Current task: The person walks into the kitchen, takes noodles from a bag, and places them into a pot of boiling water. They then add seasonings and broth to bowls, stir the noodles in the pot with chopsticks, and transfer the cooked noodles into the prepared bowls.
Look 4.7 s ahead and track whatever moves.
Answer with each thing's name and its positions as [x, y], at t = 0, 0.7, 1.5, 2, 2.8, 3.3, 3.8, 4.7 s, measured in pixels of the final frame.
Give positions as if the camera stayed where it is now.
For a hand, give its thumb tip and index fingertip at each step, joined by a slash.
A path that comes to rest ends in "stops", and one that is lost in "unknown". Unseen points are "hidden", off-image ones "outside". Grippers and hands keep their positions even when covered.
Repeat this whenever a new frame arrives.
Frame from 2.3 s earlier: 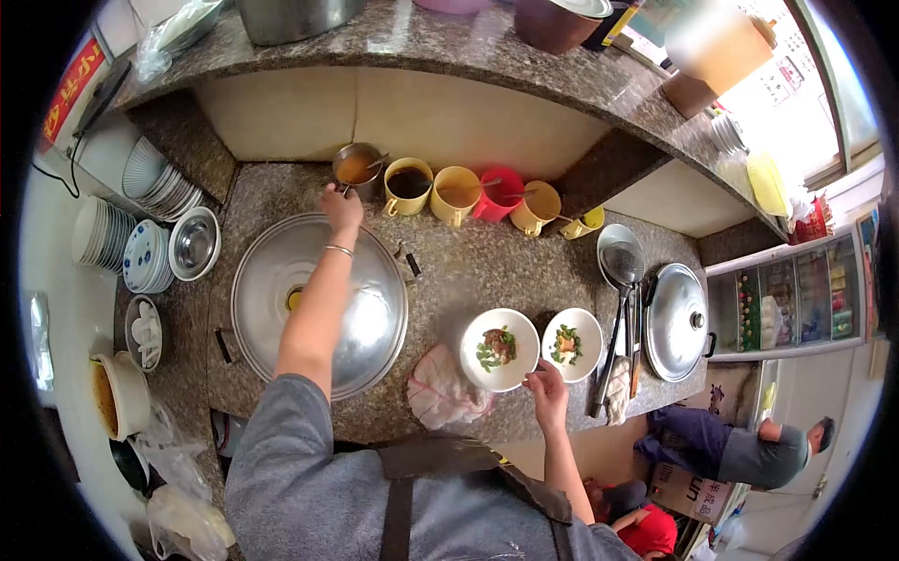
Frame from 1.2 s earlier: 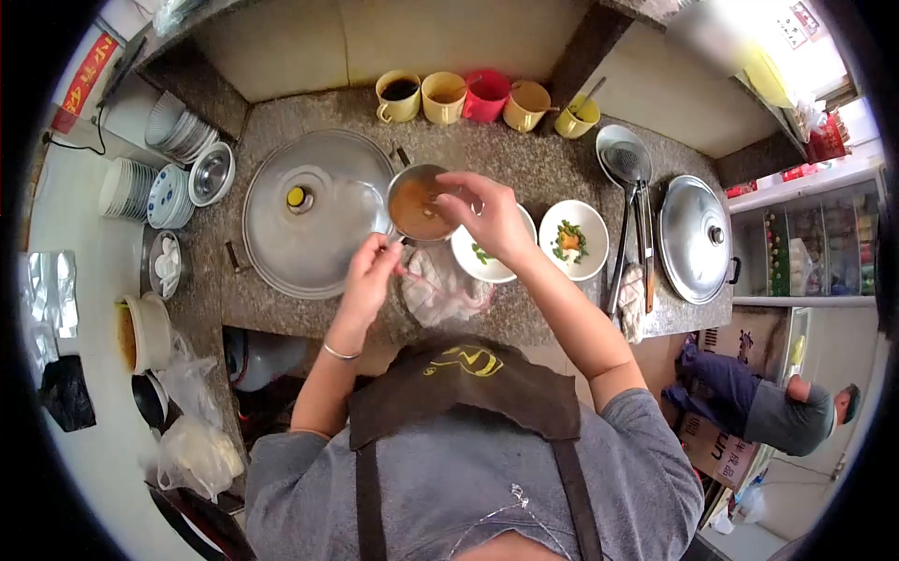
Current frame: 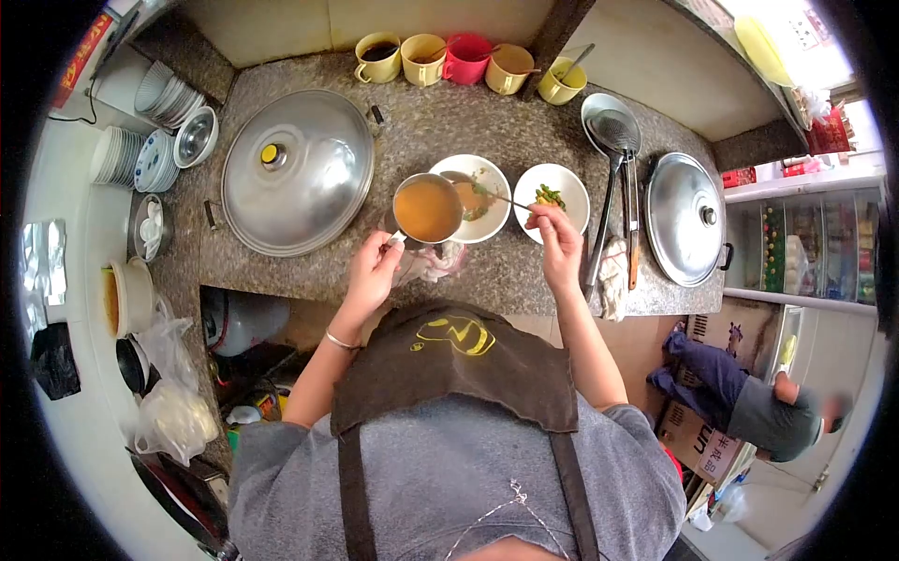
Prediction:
steel mug of brown sauce: [427, 209] [426, 214] [428, 212] [442, 212] [409, 221] [373, 163] [311, 47] [333, 48]
metal sauce spoon: [496, 196] [508, 188] [506, 188] [482, 209] [504, 206] [400, 164] [324, 47] [328, 19]
left hand: [400, 246]/[398, 247] [399, 249]/[399, 249] [403, 247]/[399, 247] [412, 247]/[409, 247] [376, 253]/[373, 259] [334, 194]/[330, 199] [286, 64]/[287, 74] [310, 73]/[307, 67]
right hand: [541, 219]/[531, 209] [557, 220]/[546, 208] [558, 220]/[546, 206] [530, 219]/[516, 212] [543, 227]/[531, 222] [434, 178]/[432, 157] [525, 220]/[535, 202] [589, 277]/[604, 272]

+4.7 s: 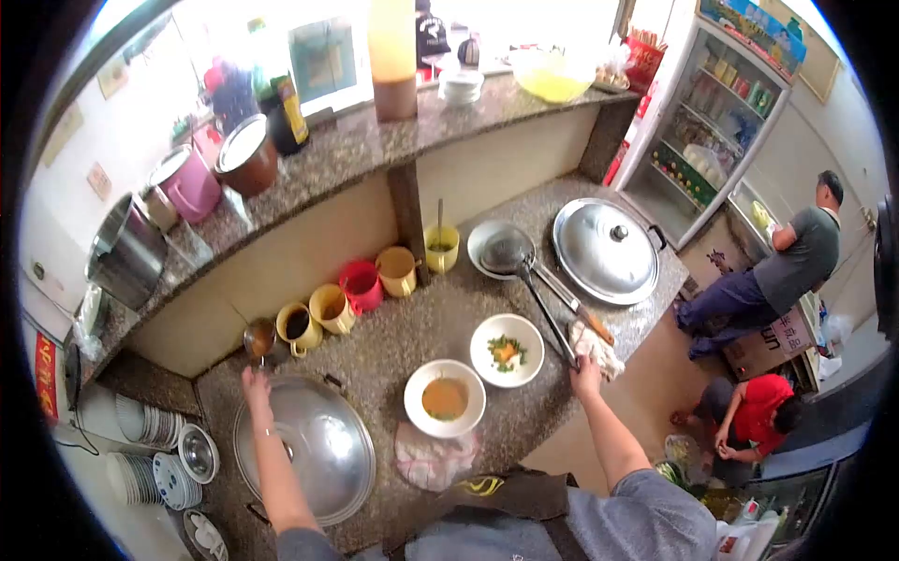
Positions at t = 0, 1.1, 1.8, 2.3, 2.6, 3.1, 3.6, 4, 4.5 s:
metal sauce spoon: [242, 318] hidden hidden hidden hidden hidden hidden [246, 359] [246, 359]
long-handled black ladle: [534, 295] [418, 367] [361, 453] [361, 448] [434, 435] [515, 433] [528, 428] [549, 413] [580, 396]
large steel pot lid with yellow knob: [305, 450] [247, 497] outside [253, 527] [276, 500] [301, 477] [307, 471] stops
left hand: [260, 372]/[253, 366] [213, 512]/[197, 501] outside [222, 539]/[208, 527] [250, 512]/[238, 495] [280, 483]/[272, 467] [288, 476]/[279, 460] stops
right hand: [573, 370]/[581, 358] [502, 470]/[501, 464] [365, 472]/[362, 471] [442, 514]/[427, 493] [524, 520]/[511, 494] [577, 513]/[573, 487] [590, 509]/[586, 483] [606, 497]/[600, 472] [612, 484]/[617, 457]

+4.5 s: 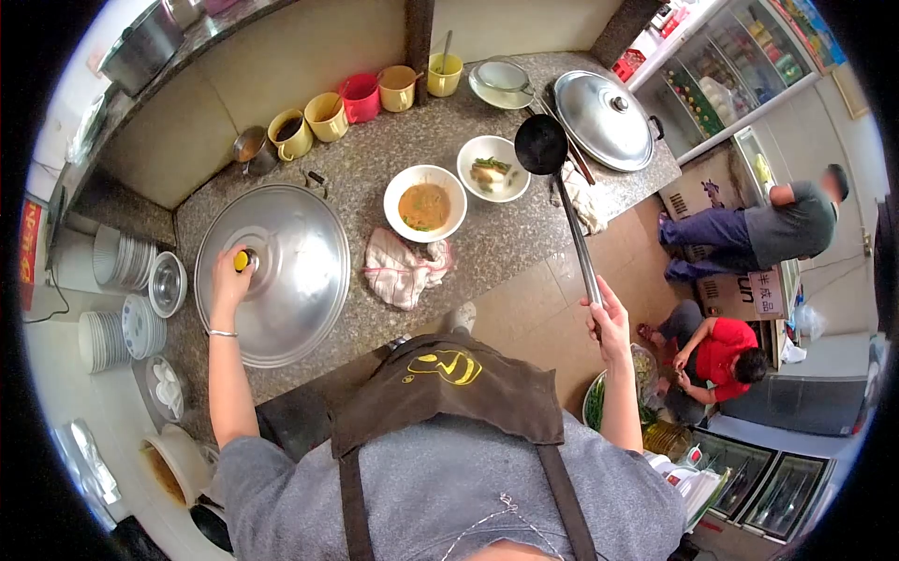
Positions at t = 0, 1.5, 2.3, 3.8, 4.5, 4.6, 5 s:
long-handled black ladle: [565, 206] [328, 277] [356, 231] [333, 261] [335, 244] [354, 228] [481, 227]
large steel pot lid with yellow knob: [271, 275] [227, 363] [225, 355] [233, 371] [230, 366] [234, 345] [267, 281]
left hand: [249, 267]/[243, 247] [199, 377]/[187, 357] [196, 367]/[184, 346] [204, 389]/[191, 369] [202, 372]/[189, 353] [208, 349]/[197, 330] [245, 279]/[241, 257]
right hand: [593, 304]/[599, 278] [333, 295]/[330, 283] [442, 295]/[426, 274] [348, 284]/[342, 272] [415, 291]/[399, 279] [449, 301]/[430, 282] [539, 340]/[537, 309]

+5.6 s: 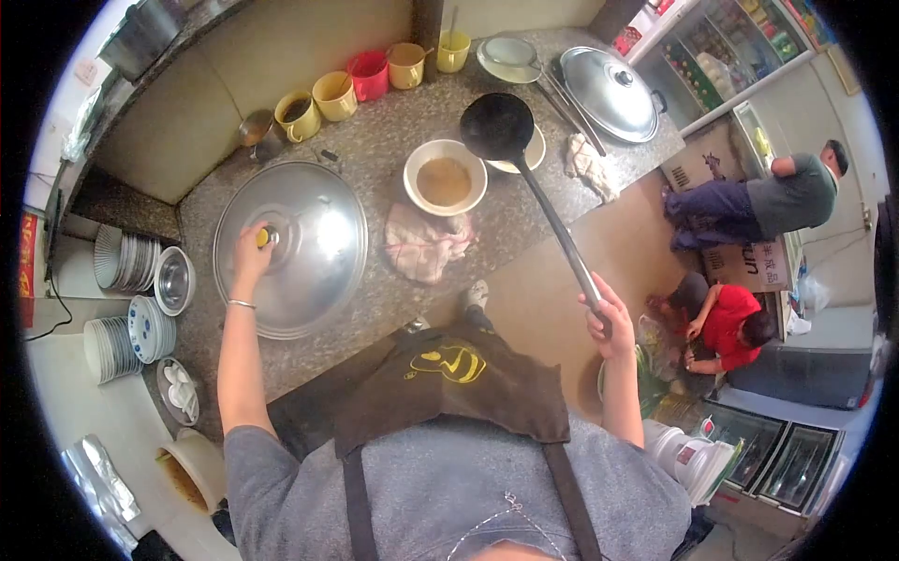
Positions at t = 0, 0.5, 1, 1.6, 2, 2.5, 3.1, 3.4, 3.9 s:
long-handled black ladle: [538, 194] [575, 177] [571, 173] [560, 106] [545, 105] [544, 114] stops
left hand: [271, 243]/[265, 223] [268, 245]/[262, 223] [271, 248]/[265, 231] [340, 271]/[317, 258] [553, 228]/[546, 223] [661, 179]/[653, 182] [732, 156]/[729, 158] [728, 137]/[722, 138] [691, 70]/[687, 72]
right hand: [602, 302]/[595, 275] [614, 272]/[615, 249] [615, 270]/[617, 247] [616, 199]/[615, 178] [605, 170]/[603, 155] [668, 192]/[665, 186] [724, 252]/[722, 254] [720, 197]/[718, 198] [698, 100]/[697, 102]

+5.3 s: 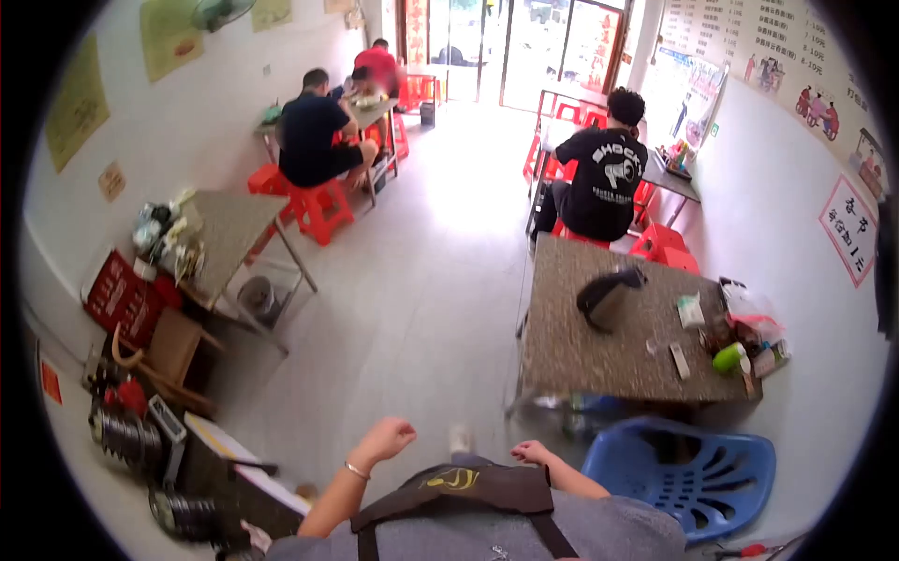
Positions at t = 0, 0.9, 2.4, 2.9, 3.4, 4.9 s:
left hand: [415, 436]/[412, 433] [449, 130]/[447, 132] [472, 74]/[471, 76] [489, 57]/[488, 58] [482, 54]/[480, 55] [500, 39]/[497, 39]
right hand: [512, 445]/[510, 449] [501, 195]/[500, 200] [498, 76]/[498, 78] [517, 79]/[517, 79] [508, 48]/[508, 49] [510, 40]/[510, 41]

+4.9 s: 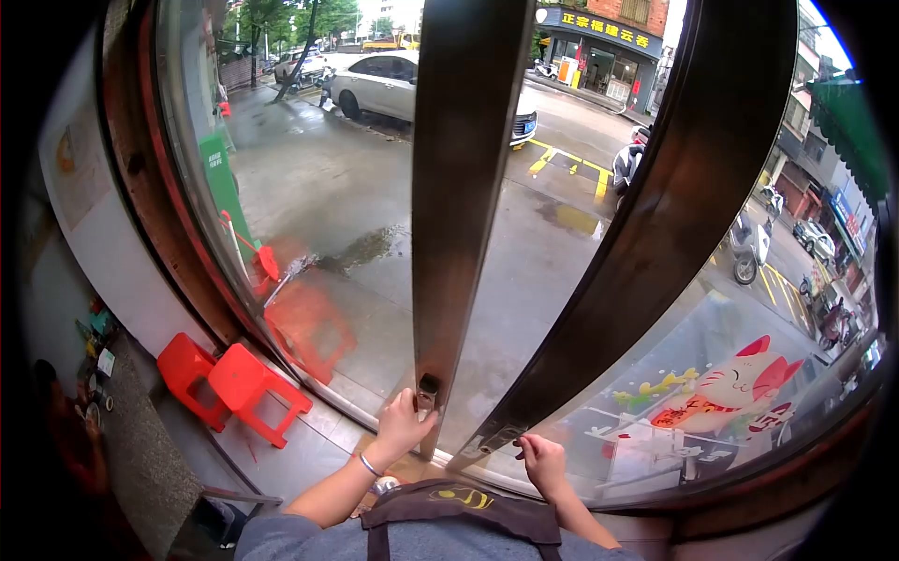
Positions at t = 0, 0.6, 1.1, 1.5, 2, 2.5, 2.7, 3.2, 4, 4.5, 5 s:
plain sliding glass door: [323, 231] [387, 250] [394, 251] [399, 251] [395, 252] [387, 262] stops
sliding glass door with lucky cat sticker: [709, 351] [741, 345] [751, 364] [742, 376] [726, 359] [683, 338] stops
left hand: [434, 413]/[415, 402] [460, 436]/[446, 418] [460, 443]/[446, 419] [459, 442]/[448, 418] [434, 469]/[429, 454] [434, 516]/[429, 506] [424, 536]/[417, 520] outside outside unknown
right hand: [522, 441]/[521, 443] [519, 439]/[516, 443] [520, 438]/[514, 442] [520, 439]/[516, 443] [520, 440]/[517, 443] [512, 466]/[509, 464] [484, 495]/[483, 493] outside [280, 525]/[284, 521] outside outside

